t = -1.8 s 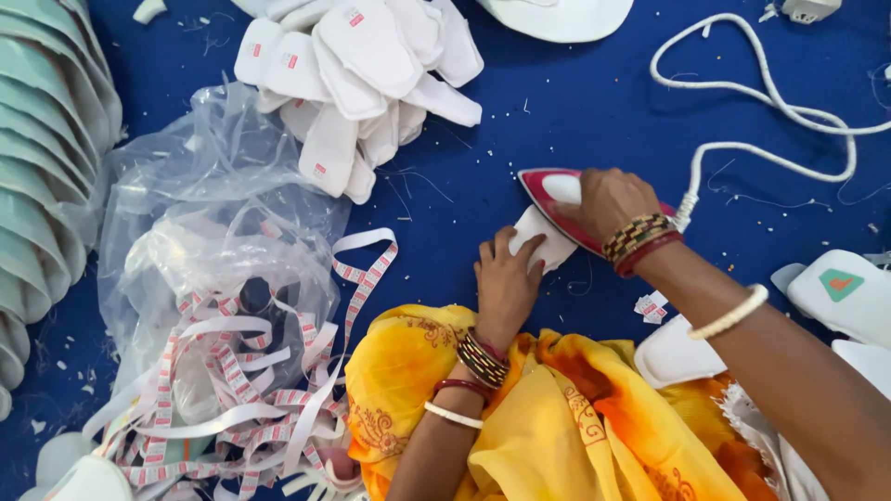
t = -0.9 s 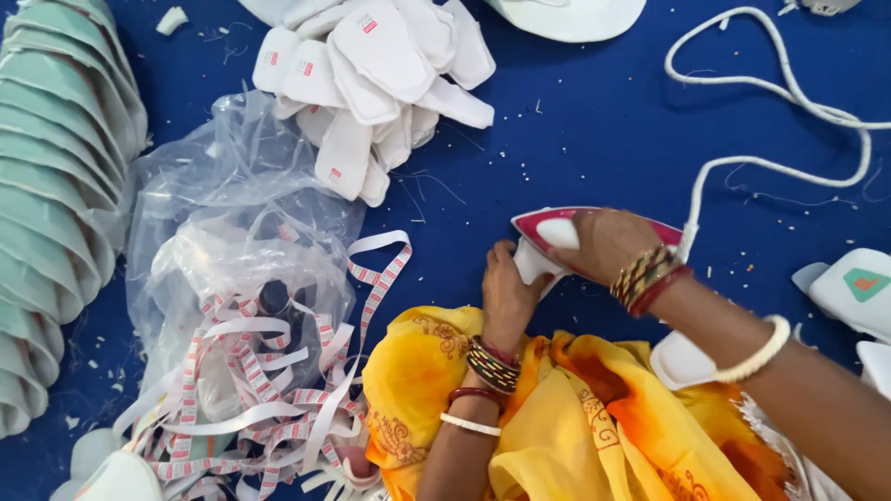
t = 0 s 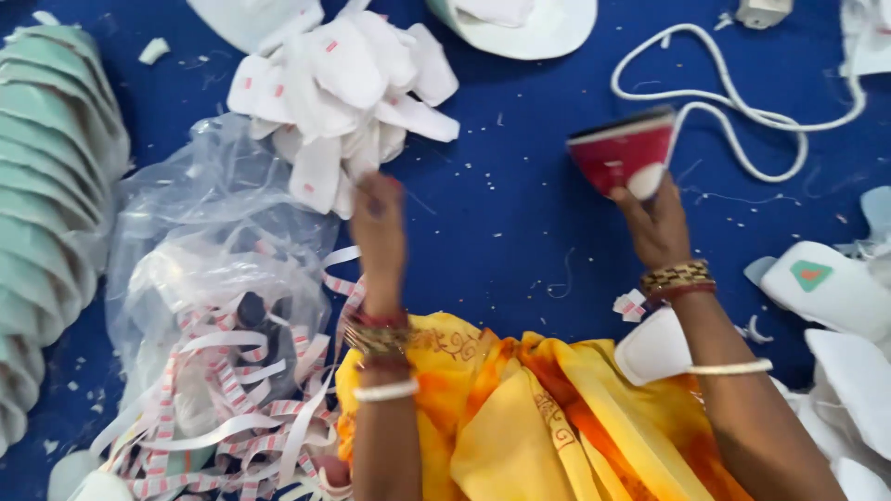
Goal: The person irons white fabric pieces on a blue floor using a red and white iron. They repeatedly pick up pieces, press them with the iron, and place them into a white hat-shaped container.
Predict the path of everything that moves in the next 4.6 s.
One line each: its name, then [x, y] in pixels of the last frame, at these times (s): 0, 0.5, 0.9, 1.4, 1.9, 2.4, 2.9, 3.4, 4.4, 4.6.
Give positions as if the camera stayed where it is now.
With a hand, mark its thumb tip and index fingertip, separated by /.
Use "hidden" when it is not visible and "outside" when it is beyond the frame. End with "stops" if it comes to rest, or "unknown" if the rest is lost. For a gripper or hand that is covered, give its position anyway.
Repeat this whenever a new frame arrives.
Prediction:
red and white iron: [624, 156] [623, 146] [623, 146] [623, 146] [623, 146] [623, 142] [561, 222] [546, 202] [523, 214] [532, 158]
white fabric piece: [654, 348] [661, 343] [639, 357] [516, 259] [508, 250] [515, 251] [512, 250] [514, 254] [508, 266] [508, 260]
small red-printed label: hidden hidden [632, 301] [541, 260] [515, 237] stops
left hand: [393, 183]/[385, 176] [645, 354]/[624, 329] [603, 366]/[592, 349] [497, 285]/[491, 258] [500, 285]/[512, 241] [505, 287]/[512, 242] [501, 287]/[511, 241] [494, 282]/[506, 259] [502, 285]/[477, 264] [490, 272]/[464, 252]
right hand: [617, 189]/[633, 175] [656, 272]/[658, 261] [637, 298]/[641, 293] [549, 260]/[548, 257] [523, 234]/[529, 231] [611, 178]/[664, 156] [521, 231]/[562, 210] [507, 216]/[544, 201] [492, 222]/[527, 204] [511, 185]/[550, 159]

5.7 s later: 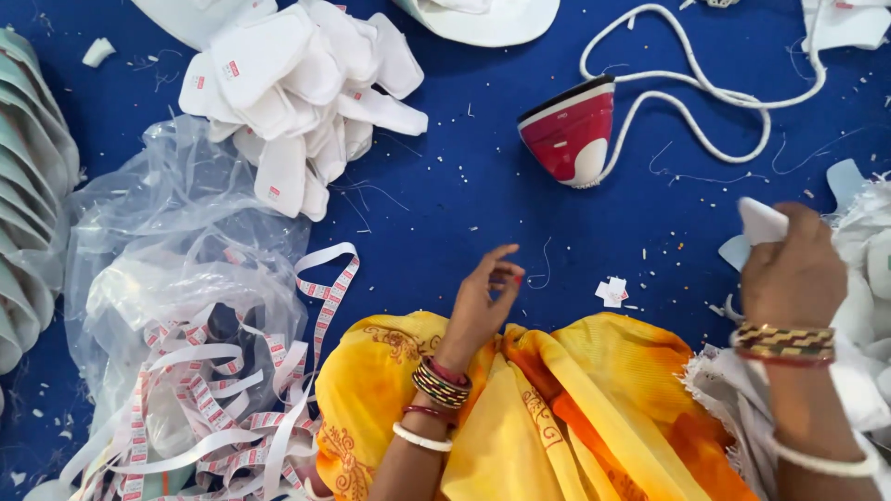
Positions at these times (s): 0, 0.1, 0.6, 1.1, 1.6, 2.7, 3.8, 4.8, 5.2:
red and white iron: [571, 135] [571, 135] [571, 135] [571, 135] [571, 135] [531, 223] [508, 243] [569, 144] [569, 144]
white fabric piece with green logo: [766, 227] [683, 245] [490, 261] [486, 259] [476, 255] [474, 253] [471, 278] [240, 84] [240, 84]
white fabric piece: hidden hidden [708, 303] [708, 303] [708, 303] [708, 303] [708, 303] [708, 303] [692, 294]
small red-printed label: hidden hidden [605, 292] [534, 266] [490, 239] hidden hidden [239, 75] [239, 75]
left hand: [520, 279]/[515, 243] [532, 286]/[522, 247] [491, 264]/[462, 234] [489, 287]/[484, 266] [484, 285]/[487, 244] [485, 286]/[482, 244] [484, 283]/[457, 267] [429, 240]/[425, 224] [500, 280]/[498, 265]
right hand: [762, 246]/[767, 225] [694, 251]/[703, 219] [615, 294]/[613, 278] [541, 259]/[540, 256] [501, 234]/[496, 226] [488, 238]/[528, 222] [473, 255]/[508, 235] [619, 231]/[640, 190] [704, 294]/[723, 263]

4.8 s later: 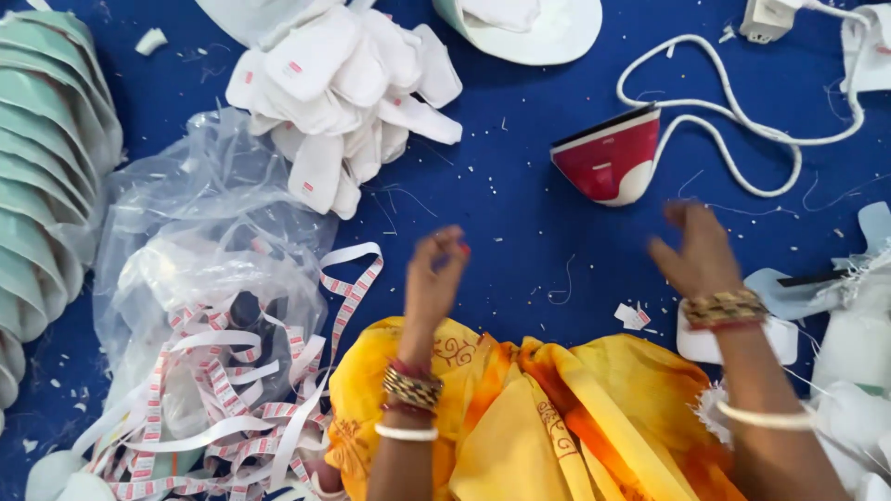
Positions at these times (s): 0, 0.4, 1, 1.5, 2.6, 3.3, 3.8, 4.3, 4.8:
red and white iron: [610, 157] [610, 157] [610, 157] [610, 157] [610, 157] [594, 140] [546, 233] [529, 252] [534, 250]
white fabric piece: [738, 335] [718, 318] [502, 275] [502, 266] [496, 260] [500, 261] [496, 260] [496, 283] [496, 283]
small red-printed label: hidden hidden [617, 313] [626, 305] [517, 249] [513, 252] hidden hidden hidden
left hand: [455, 244]/[452, 228] [523, 289]/[522, 274] [514, 280]/[484, 252] [512, 293]/[499, 265] [515, 295]/[511, 252] [514, 295]/[508, 254] [512, 295]/[509, 252] [503, 296]/[491, 285] [503, 292]/[471, 276]
right hand: [647, 249]/[671, 210] [730, 319]/[752, 289] [613, 321]/[619, 304] [641, 303]/[642, 301] [521, 241]/[518, 233] [596, 178]/[613, 162] [515, 242]/[550, 225] [503, 254]/[531, 232] [508, 263]/[533, 241]

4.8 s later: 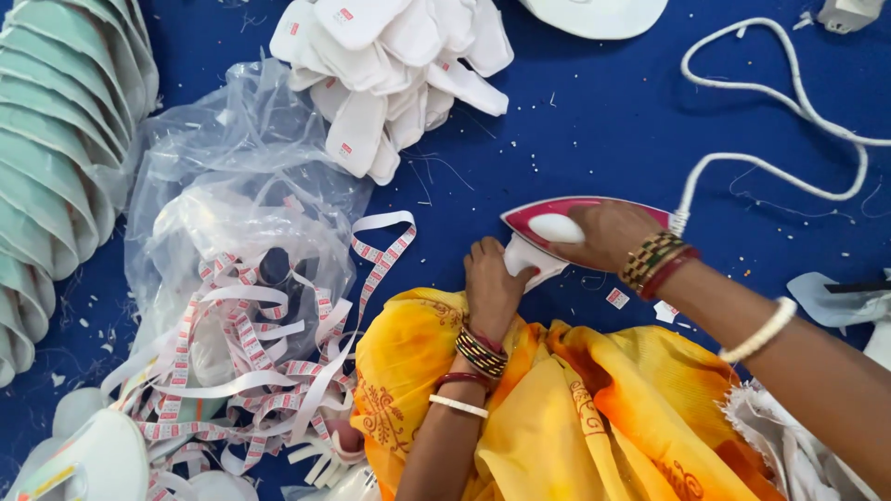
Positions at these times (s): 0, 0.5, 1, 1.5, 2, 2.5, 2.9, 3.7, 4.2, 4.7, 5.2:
red and white iron: [578, 230] [594, 123] [673, 135] [658, 136] [658, 136] [658, 136] [658, 136] [658, 136] [610, 208] [594, 209] [574, 215]
white fabric piece: [533, 260] [534, 239] [373, 16] stops
white fabric piece: hidden hidden hidden hidden [604, 288] [550, 250] [557, 248] [559, 246] [556, 244] [553, 247] [548, 253]
small red-printed label: hidden [549, 221] [466, 136] [353, 19] stops
small red-printed label: [617, 298] [617, 298] [617, 298] [617, 298] [621, 298] [625, 299] [566, 242] [564, 238] [561, 238] [563, 238] [552, 206]
left hand: [534, 271]/[502, 251] [529, 255]/[506, 245] [428, 123]/[409, 105] [529, 269]/[534, 257] [559, 275]/[582, 290] [548, 270]/[521, 239] [552, 278]/[549, 255] [558, 276]/[561, 242] [559, 279]/[563, 241] [548, 279]/[539, 254] [549, 279]/[530, 250]
right hand: [545, 241]/[572, 222] [573, 166]/[600, 145] [681, 203]/[707, 177] [841, 379]/outside [628, 334]/[613, 302] [622, 302]/[626, 295] [576, 240]/[573, 230] [621, 201]/[672, 184] [586, 197]/[625, 190] [562, 200]/[602, 194] [540, 213]/[574, 206]

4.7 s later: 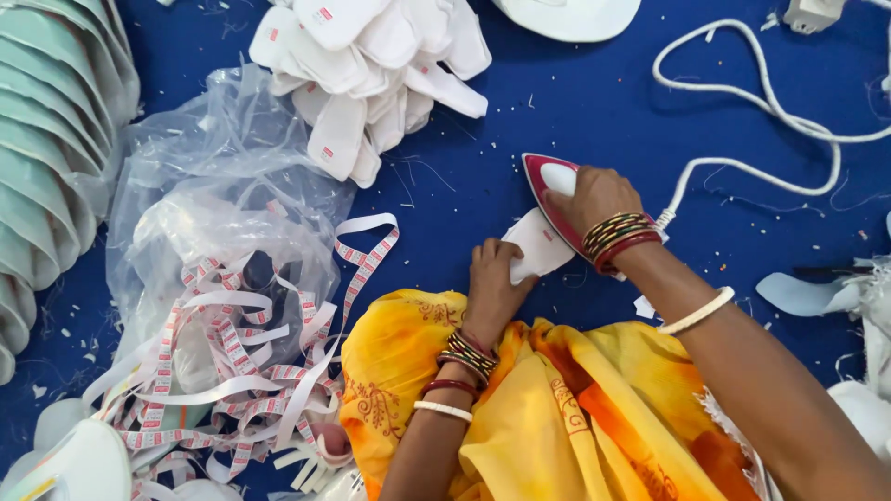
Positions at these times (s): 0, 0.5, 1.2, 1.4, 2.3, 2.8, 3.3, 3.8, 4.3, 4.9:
red and white iron: [576, 206] [557, 212] [641, 126] [646, 121] [645, 123] [645, 123] [645, 123] [645, 123] [640, 113] [597, 210]
white fabric piece: [537, 245] [532, 251] [508, 183] [370, 3] outside hidden hidden hidden hidden hidden
small red-printed label: [547, 235] [535, 203] [516, 152] hidden hidden hidden hidden hidden hidden hidden
small red-printed label: hidden hidden hidden hidden [672, 307] [664, 301] [619, 264] [555, 220] [555, 222] hidden
left hand: [533, 276]/[523, 252] [534, 277]/[514, 249] [496, 192]/[474, 173] [402, 85]/[360, 53] [537, 268]/[536, 247] [538, 263]/[523, 245] [547, 263]/[535, 236] [541, 259]/[553, 222] stops
right hand: [545, 197]/[585, 191] [523, 210]/[557, 203] [632, 168]/[651, 142] [651, 187]/[688, 152] unknown

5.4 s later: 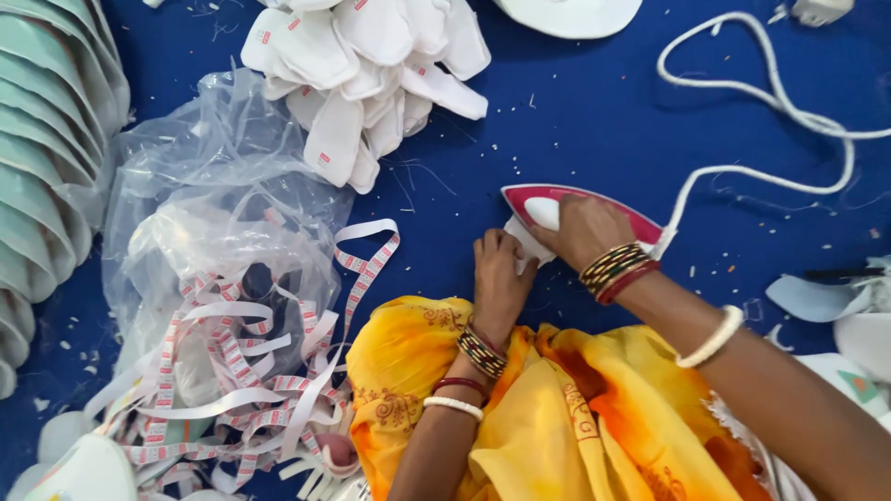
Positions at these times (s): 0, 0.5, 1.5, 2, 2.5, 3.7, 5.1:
red and white iron: [574, 220] [574, 227] [624, 130] stops
white fabric piece: [528, 241] [526, 247] [379, 4] stops
white fabric piece: hidden hidden hidden hidden [834, 314] [541, 244] [533, 238]
small red-printed label: [651, 309] [651, 309] [651, 309] [651, 309] [651, 309] [659, 310] [539, 227]
left hand: [532, 262]/[520, 250] [535, 259]/[506, 247] [483, 227]/[472, 205] [532, 272]/[529, 255] [548, 280]/[545, 262] [535, 274]/[537, 248] [535, 269]/[536, 234]
right hand: [530, 223]/[570, 215] [539, 226]/[573, 214] [693, 243]/[706, 213] unknown

